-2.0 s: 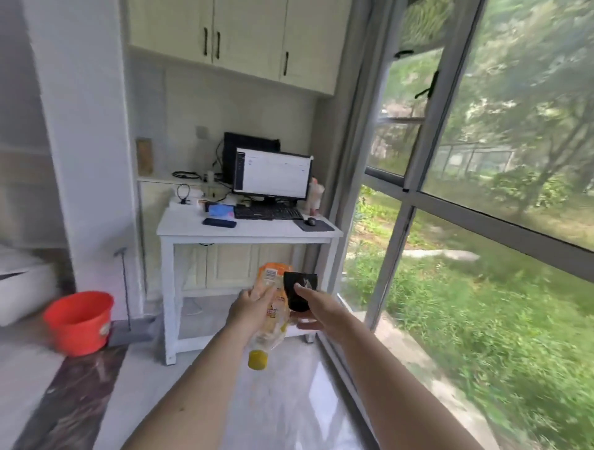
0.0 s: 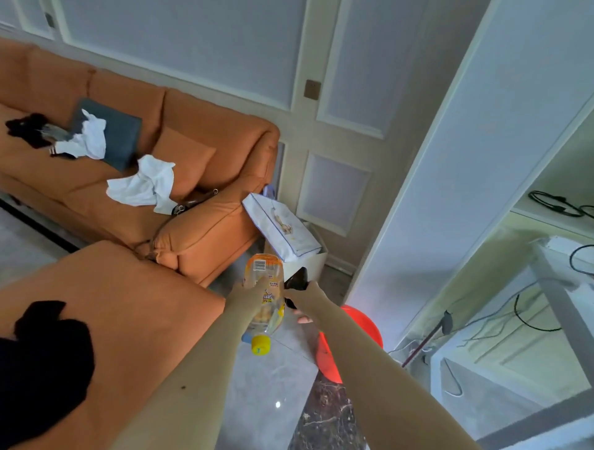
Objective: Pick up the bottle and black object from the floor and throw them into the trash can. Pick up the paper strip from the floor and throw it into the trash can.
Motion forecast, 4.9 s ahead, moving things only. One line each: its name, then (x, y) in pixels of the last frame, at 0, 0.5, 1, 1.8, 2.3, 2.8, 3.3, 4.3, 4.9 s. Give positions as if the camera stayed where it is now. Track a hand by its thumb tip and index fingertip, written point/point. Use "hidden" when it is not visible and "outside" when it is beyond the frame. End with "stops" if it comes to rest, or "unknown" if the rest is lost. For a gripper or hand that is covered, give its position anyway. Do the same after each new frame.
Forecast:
small flat black object: (296, 284) (284, 254) (274, 267) hidden hidden hidden hidden hidden hidden
right hand: (284, 290)/(299, 288) (279, 259)/(282, 267) (267, 266)/(278, 271) (268, 284)/(268, 284) (303, 283)/(303, 279) (355, 382)/(350, 380) outside unknown

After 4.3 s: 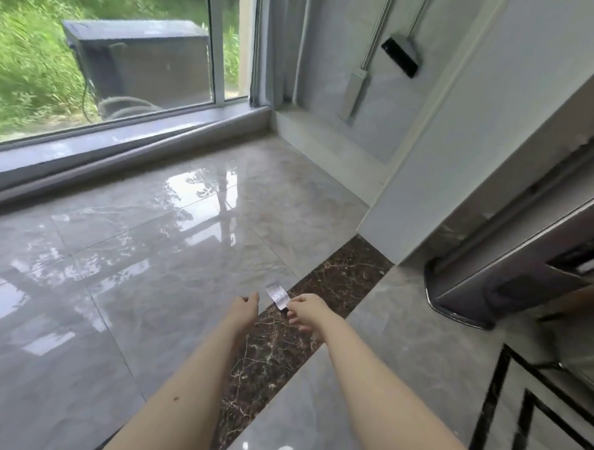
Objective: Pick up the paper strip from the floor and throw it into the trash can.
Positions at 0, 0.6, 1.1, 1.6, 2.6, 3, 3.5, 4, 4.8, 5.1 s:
white paper strip with small printed pictures: (278, 296) (278, 296) (278, 296) (278, 296) (278, 293) (277, 292) (275, 265) (253, 245) (107, 336) outside
left hand: (255, 291)/(251, 304) (298, 249)/(296, 260) (293, 240)/(289, 248) (284, 271)/(283, 277) (285, 305)/(279, 307) (285, 306)/(278, 309) (280, 277)/(283, 279) (261, 250)/(261, 251) (109, 333)/(118, 334) outside
right hand: (290, 307)/(283, 310) (323, 258)/(318, 261) (312, 242)/(308, 246) (303, 268)/(298, 270) (292, 299)/(290, 303) (295, 297)/(291, 298) (290, 262)/(287, 263) (276, 240)/(278, 236) (144, 312)/(145, 310) (41, 388)/(41, 386)

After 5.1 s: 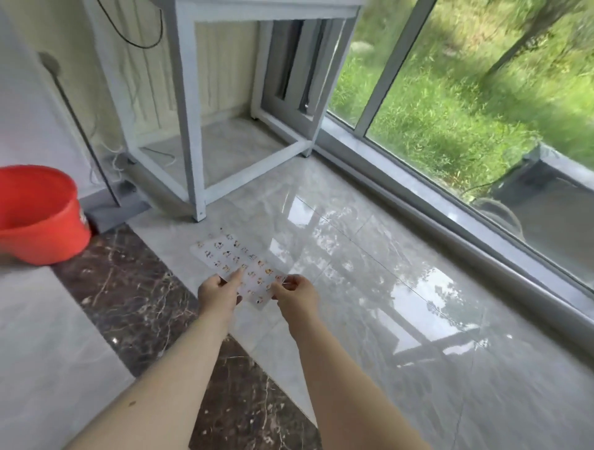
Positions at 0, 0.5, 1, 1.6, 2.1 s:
white paper strip with small printed pictures: (239, 267) (44, 229) outside outside outside
left hand: (243, 267)/(241, 273) (47, 229)/(57, 236) outside outside outside
right hand: (276, 286)/(278, 285) (104, 230)/(109, 232) outside outside outside

